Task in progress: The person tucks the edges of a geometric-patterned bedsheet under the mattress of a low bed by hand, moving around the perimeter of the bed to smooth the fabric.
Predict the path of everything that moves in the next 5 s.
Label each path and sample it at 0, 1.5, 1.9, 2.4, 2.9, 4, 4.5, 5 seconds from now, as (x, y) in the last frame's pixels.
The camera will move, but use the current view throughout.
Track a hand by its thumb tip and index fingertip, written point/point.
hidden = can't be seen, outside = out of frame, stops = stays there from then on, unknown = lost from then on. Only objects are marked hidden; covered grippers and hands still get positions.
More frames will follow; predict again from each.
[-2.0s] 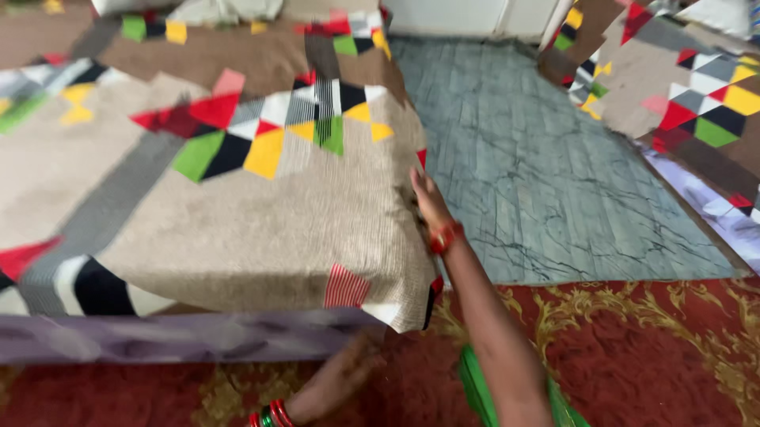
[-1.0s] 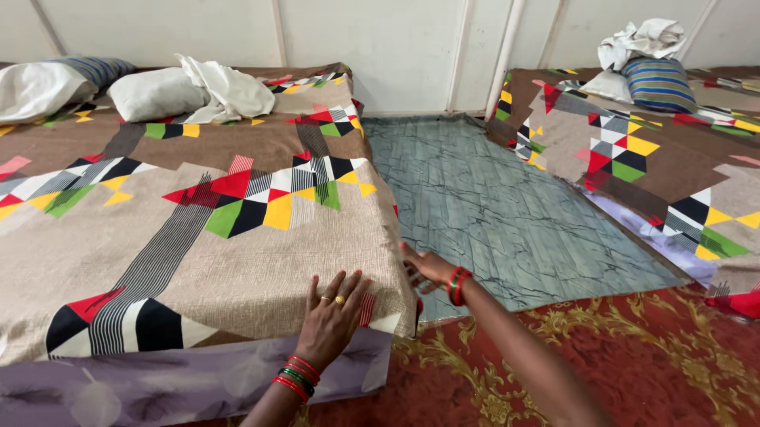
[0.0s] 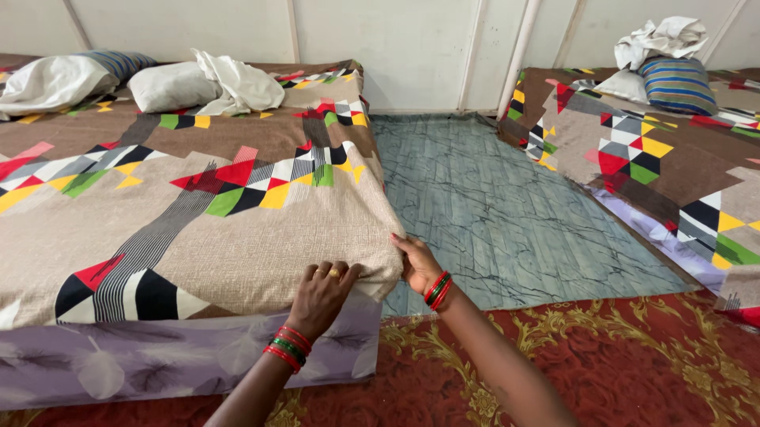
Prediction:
geometric-patterned beige and brown bedsheet: (161, 187) (173, 186) (163, 163) (166, 179) (168, 180) (210, 170) (129, 173) (99, 176)
left hand: (339, 281)/(357, 261) (336, 276)/(346, 266) (347, 293)/(356, 283) (346, 295)/(374, 274) (348, 298)/(374, 277) (325, 294)/(328, 286) (311, 305)/(316, 296) (219, 305)/(230, 291)
right hand: (395, 236)/(388, 236) (406, 253)/(402, 251) (405, 278)/(398, 274) (438, 244)/(441, 231) (389, 255)/(397, 239) (368, 285)/(349, 268) (358, 286)/(336, 279) (374, 297)/(343, 279)

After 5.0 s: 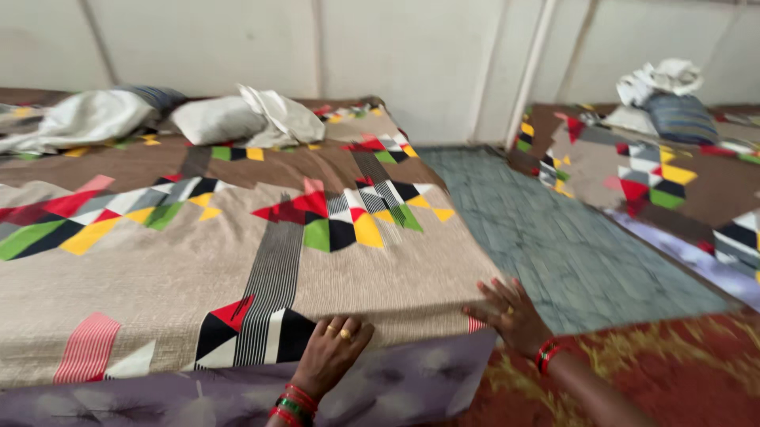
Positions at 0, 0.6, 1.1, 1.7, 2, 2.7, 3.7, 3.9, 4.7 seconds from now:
geometric-patterned beige and brown bedsheet: (241, 216) (235, 221) (238, 219) (250, 222) (251, 219) (236, 224) (240, 214) (235, 216) (227, 229)
left hand: (357, 339)/(368, 325) (361, 355)/(371, 346) (360, 352)/(367, 344) (304, 347)/(320, 325) (291, 350)/(310, 337) (288, 353)/(306, 332) (316, 323)/(310, 298) (304, 327)/(303, 301) (195, 326)/(193, 315)
right hand: (489, 328)/(464, 311) (489, 332)/(463, 316) (408, 359)/(394, 317) (407, 333)/(382, 329) (408, 334)/(384, 331) (365, 341)/(357, 305) (363, 340)/(358, 310) (363, 349)/(355, 319) (356, 354)/(350, 322)

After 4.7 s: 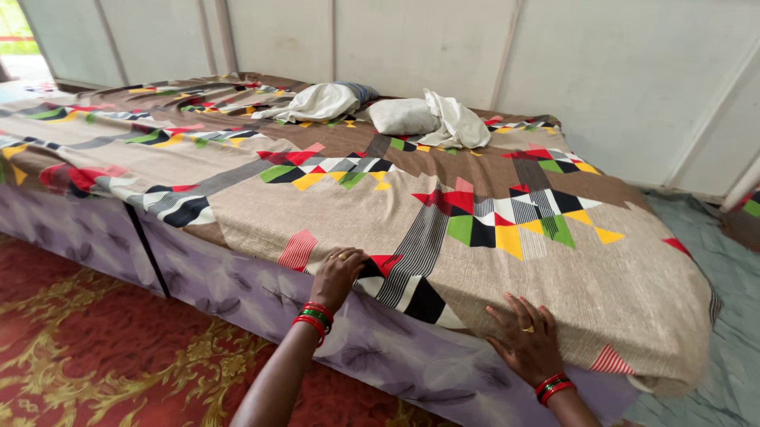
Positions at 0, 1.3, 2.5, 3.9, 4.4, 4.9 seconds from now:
geometric-patterned beige and brown bedsheet: (404, 196) (405, 198) (403, 200) (394, 205) (390, 196) (389, 202)
left hand: (361, 266)/(362, 257) (430, 304)/(429, 273) (427, 309)/(426, 277) (435, 359)/(457, 329) (419, 339)/(451, 320) (343, 269)/(355, 254)
right hand: (486, 342)/(489, 308) (507, 324)/(509, 303) (669, 330)/(648, 342) (524, 371)/(535, 322) (528, 369)/(534, 321) (539, 367)/(541, 323)

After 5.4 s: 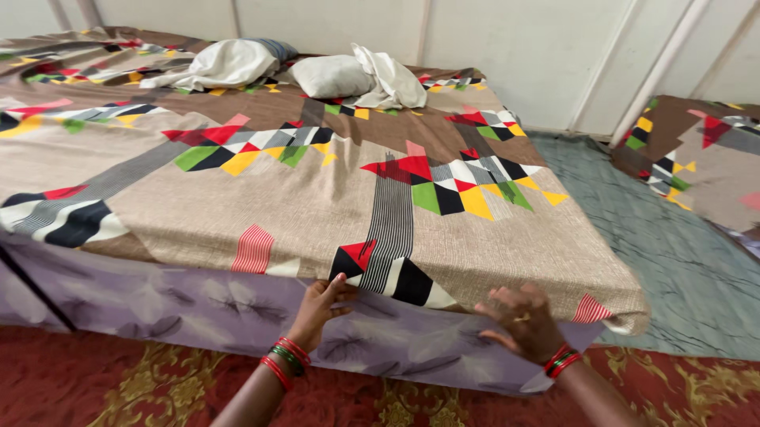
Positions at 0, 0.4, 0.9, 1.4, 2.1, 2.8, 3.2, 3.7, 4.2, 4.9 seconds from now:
geometric-patterned beige and brown bedsheet: (351, 167) (340, 171) (325, 170) (324, 172) (316, 168) (318, 169) (318, 170) (313, 171) (317, 165) (330, 171)
left hand: (340, 277)/(348, 287) (328, 288)/(334, 297) (328, 285)/(334, 295) (327, 295)/(335, 296) (275, 287)/(288, 288) (240, 269)/(255, 287) (246, 276)/(250, 303) (224, 240)/(218, 240) (215, 240)/(208, 240) (326, 282)/(326, 249)
right hand: (483, 340)/(481, 309) (462, 293)/(451, 299) (417, 342)/(413, 347) (375, 295)/(351, 274) (367, 293)/(344, 282) (368, 291)/(345, 284) (366, 293)/(344, 284) (364, 292)/(342, 283) (366, 294)/(345, 282) (371, 305)/(352, 283)

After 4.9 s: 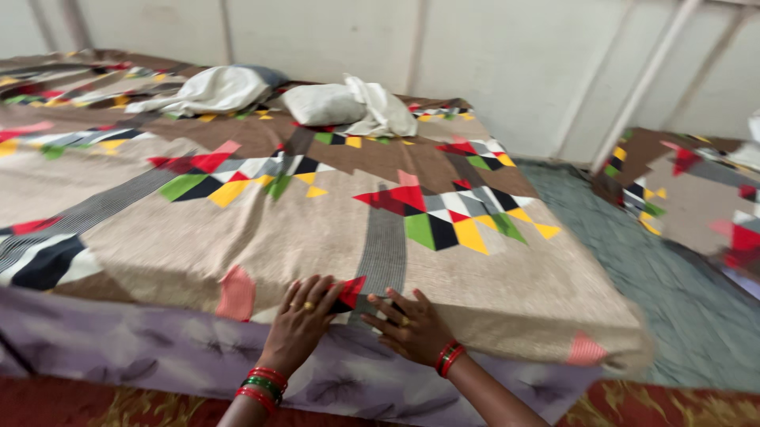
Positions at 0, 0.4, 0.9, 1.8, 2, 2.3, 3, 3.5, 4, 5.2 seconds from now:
geometric-patterned beige and brown bedsheet: (342, 199) (355, 199) (355, 200) (334, 194) (334, 196) (339, 191) (354, 200) (357, 204) (349, 211) (338, 195)
left hand: (335, 314)/(337, 280) (336, 314)/(341, 283) (377, 326)/(382, 289) (375, 311)/(396, 285) (370, 307)/(391, 282) (360, 305)/(383, 278) (364, 310)/(385, 285) (386, 316)/(397, 292) (316, 344)/(328, 325) (344, 325)/(349, 312)
right hand: (379, 339)/(362, 315) (432, 354)/(415, 314) (443, 342)/(428, 315) (425, 335)/(414, 309) (417, 334)/(407, 308) (400, 343)/(400, 306) (396, 327)/(399, 314) (398, 329)/(396, 293) (350, 313)/(354, 280) outside/(406, 400)

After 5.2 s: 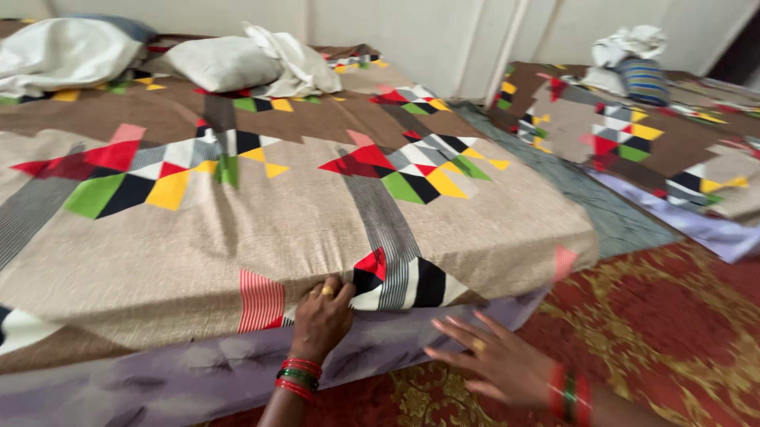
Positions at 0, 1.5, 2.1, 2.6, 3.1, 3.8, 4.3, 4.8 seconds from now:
geometric-patterned beige and brown bedsheet: (306, 171) (347, 176) (349, 165) (350, 172) (346, 179) (347, 186) (317, 177) (307, 190)
left hand: (346, 302)/(349, 288) (359, 299)/(368, 278) (399, 275)/(411, 259) (394, 292)/(398, 279) (327, 277)/(308, 269) (282, 284)/(283, 270) (220, 286)/(225, 284) (186, 282)/(175, 272)
right hand: (467, 391)/(431, 348) (490, 257)/(480, 258) (476, 306)/(472, 320) (431, 327)/(422, 277) (401, 297)/(391, 280) (403, 295)/(407, 247) (322, 299)/(303, 263) (315, 287)/(303, 263)

